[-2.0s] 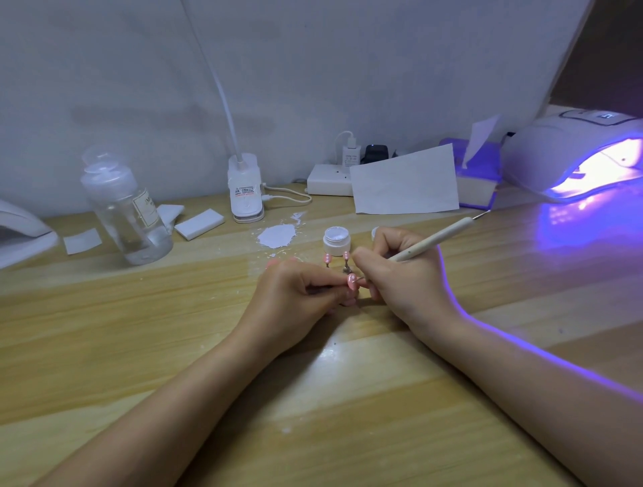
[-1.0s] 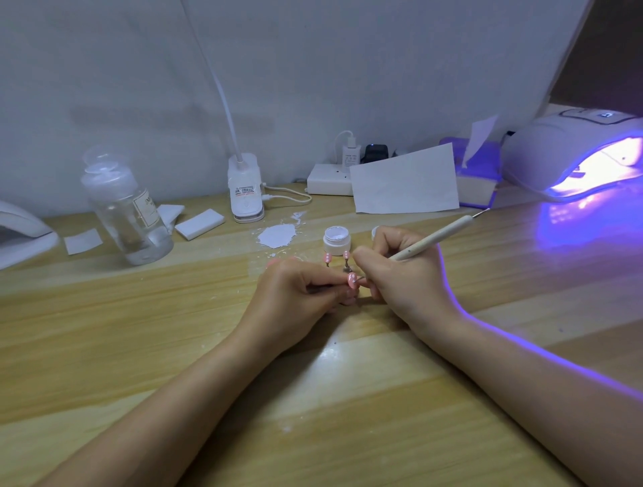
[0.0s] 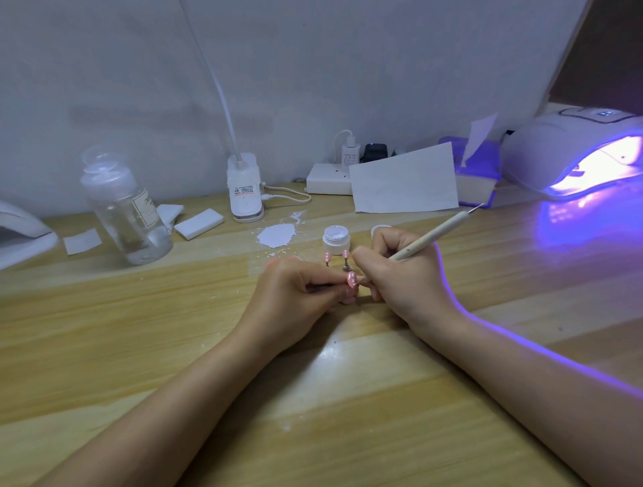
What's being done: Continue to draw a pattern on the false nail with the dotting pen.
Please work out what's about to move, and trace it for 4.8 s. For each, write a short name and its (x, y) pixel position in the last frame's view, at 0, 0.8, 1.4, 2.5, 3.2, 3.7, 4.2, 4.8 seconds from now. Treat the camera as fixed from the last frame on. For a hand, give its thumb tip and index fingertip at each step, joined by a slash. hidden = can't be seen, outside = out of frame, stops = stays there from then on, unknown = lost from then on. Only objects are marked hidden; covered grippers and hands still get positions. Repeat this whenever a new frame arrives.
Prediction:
white dotting pen: (421, 243) (420, 243) (420, 241) (420, 242) (452, 239) (448, 238) (444, 238) (441, 238)
pink false nail on metal holder: (352, 280) (352, 280) (351, 280) (351, 279) (330, 246) (311, 254) stops
left hand: (349, 287)/(364, 277) (350, 287)/(366, 272) (352, 288)/(366, 272) (349, 287)/(364, 272) (327, 247)/(333, 240) (320, 252)/(312, 223) (318, 264)/(312, 229) (301, 268)/(297, 267)
right hand: (353, 253)/(384, 271) (352, 255)/(383, 272) (353, 255)/(384, 271) (351, 255)/(381, 272) (385, 224)/(406, 245) (377, 227)/(397, 246) (374, 228)/(397, 250) (372, 228)/(395, 250)

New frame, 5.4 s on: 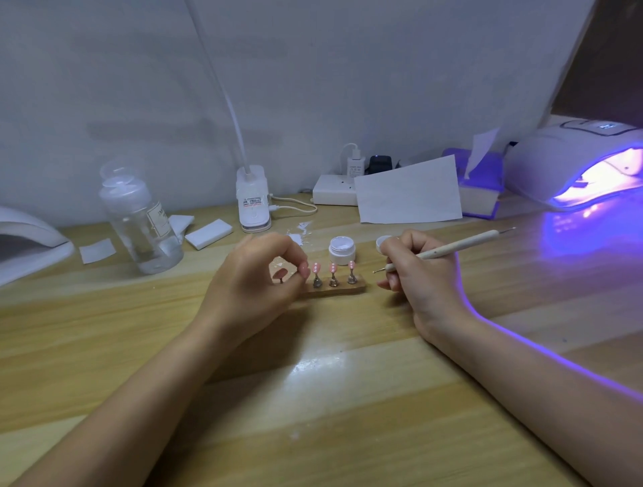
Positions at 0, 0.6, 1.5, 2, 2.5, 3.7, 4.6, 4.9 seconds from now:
white dotting pen: (444, 250) (448, 254) (382, 215) (373, 216) (388, 214) (422, 256) stops
pink false nail on metal holder: (302, 271) (360, 297) stops
left hand: (304, 267)/(303, 271) (358, 309)/(365, 304) (352, 297)/(362, 301) (354, 298)/(362, 299) (355, 300)/(362, 302) stops
right hand: (376, 240)/(399, 261) (374, 221)/(395, 246) (355, 203)/(370, 229) (347, 208)/(365, 231) (353, 185)/(362, 221) (353, 261)/(380, 276) stops

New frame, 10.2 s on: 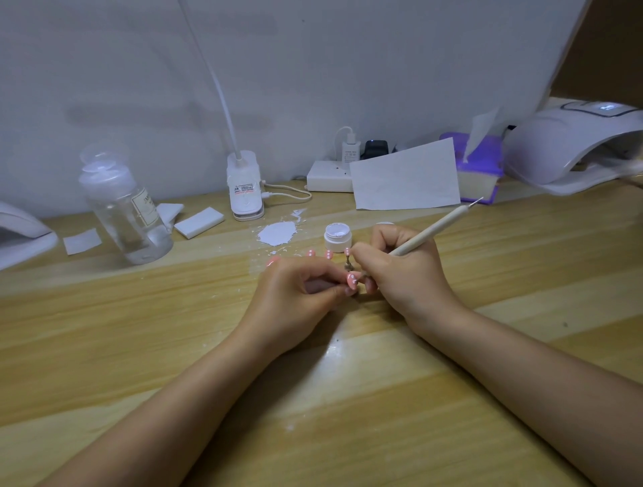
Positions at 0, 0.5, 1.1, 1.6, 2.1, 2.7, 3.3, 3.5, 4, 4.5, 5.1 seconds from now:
right hand: (348, 248)/(377, 265) (348, 250)/(375, 267) (347, 249)/(373, 267) (348, 248)/(376, 266) (347, 247)/(376, 266) (349, 248)/(376, 265) (353, 243)/(383, 263) (350, 251)/(376, 268) (348, 253)/(374, 270) (349, 253)/(376, 271) (356, 218)/(376, 257)

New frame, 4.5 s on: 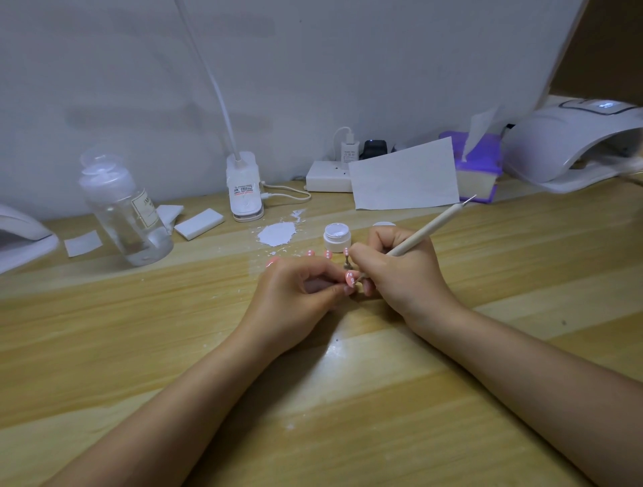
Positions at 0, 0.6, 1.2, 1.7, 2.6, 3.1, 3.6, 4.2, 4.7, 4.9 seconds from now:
white dotting pen: (416, 238) (427, 235) (426, 247) (419, 247) stops
pink false nail on metal holder: (350, 280) (349, 277) (341, 268) (344, 271) stops
left hand: (352, 287)/(360, 287) (352, 284)/(359, 284) (351, 273)/(357, 270) (352, 280)/(361, 274) (351, 279)/(358, 276) (351, 280)/(360, 276) stops
right hand: (348, 253)/(375, 271) (355, 218)/(374, 257) (340, 242)/(379, 252) (347, 259)/(381, 260) (348, 257)/(380, 261) (349, 258)/(379, 263) (351, 250)/(386, 259) (350, 254)/(379, 265) (349, 252)/(385, 260) (350, 252)/(385, 262)

